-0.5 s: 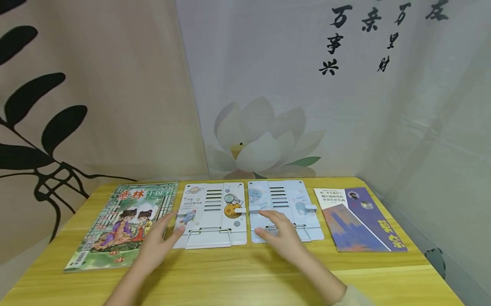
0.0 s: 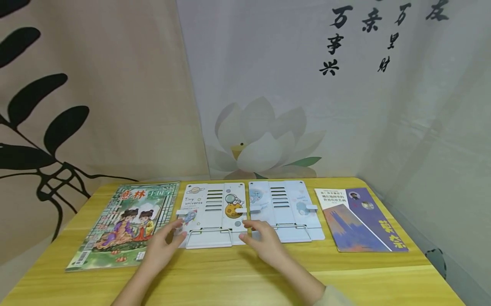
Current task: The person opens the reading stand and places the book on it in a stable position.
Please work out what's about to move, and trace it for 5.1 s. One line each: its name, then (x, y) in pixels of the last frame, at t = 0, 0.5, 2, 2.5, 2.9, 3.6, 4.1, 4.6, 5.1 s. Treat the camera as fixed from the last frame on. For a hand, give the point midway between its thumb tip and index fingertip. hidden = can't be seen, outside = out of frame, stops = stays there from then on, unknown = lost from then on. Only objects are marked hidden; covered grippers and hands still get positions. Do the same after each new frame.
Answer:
left hand: (180, 225) (185, 233) (188, 235) (187, 212) (181, 197) (182, 197) (183, 198) (181, 195) (179, 190)
right hand: (236, 228) (225, 233) (224, 233) (230, 215) (242, 199) (239, 196) (237, 198) (238, 195) (239, 189)

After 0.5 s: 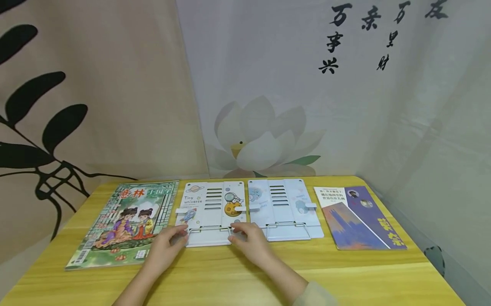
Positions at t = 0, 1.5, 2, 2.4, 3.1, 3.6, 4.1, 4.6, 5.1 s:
left hand: (184, 231) (187, 233) (187, 211) (180, 196) (181, 196) (182, 196) (180, 194) (178, 188) (174, 186)
right hand: (225, 231) (223, 232) (229, 214) (242, 198) (238, 194) (237, 197) (237, 193) (238, 187) (239, 185)

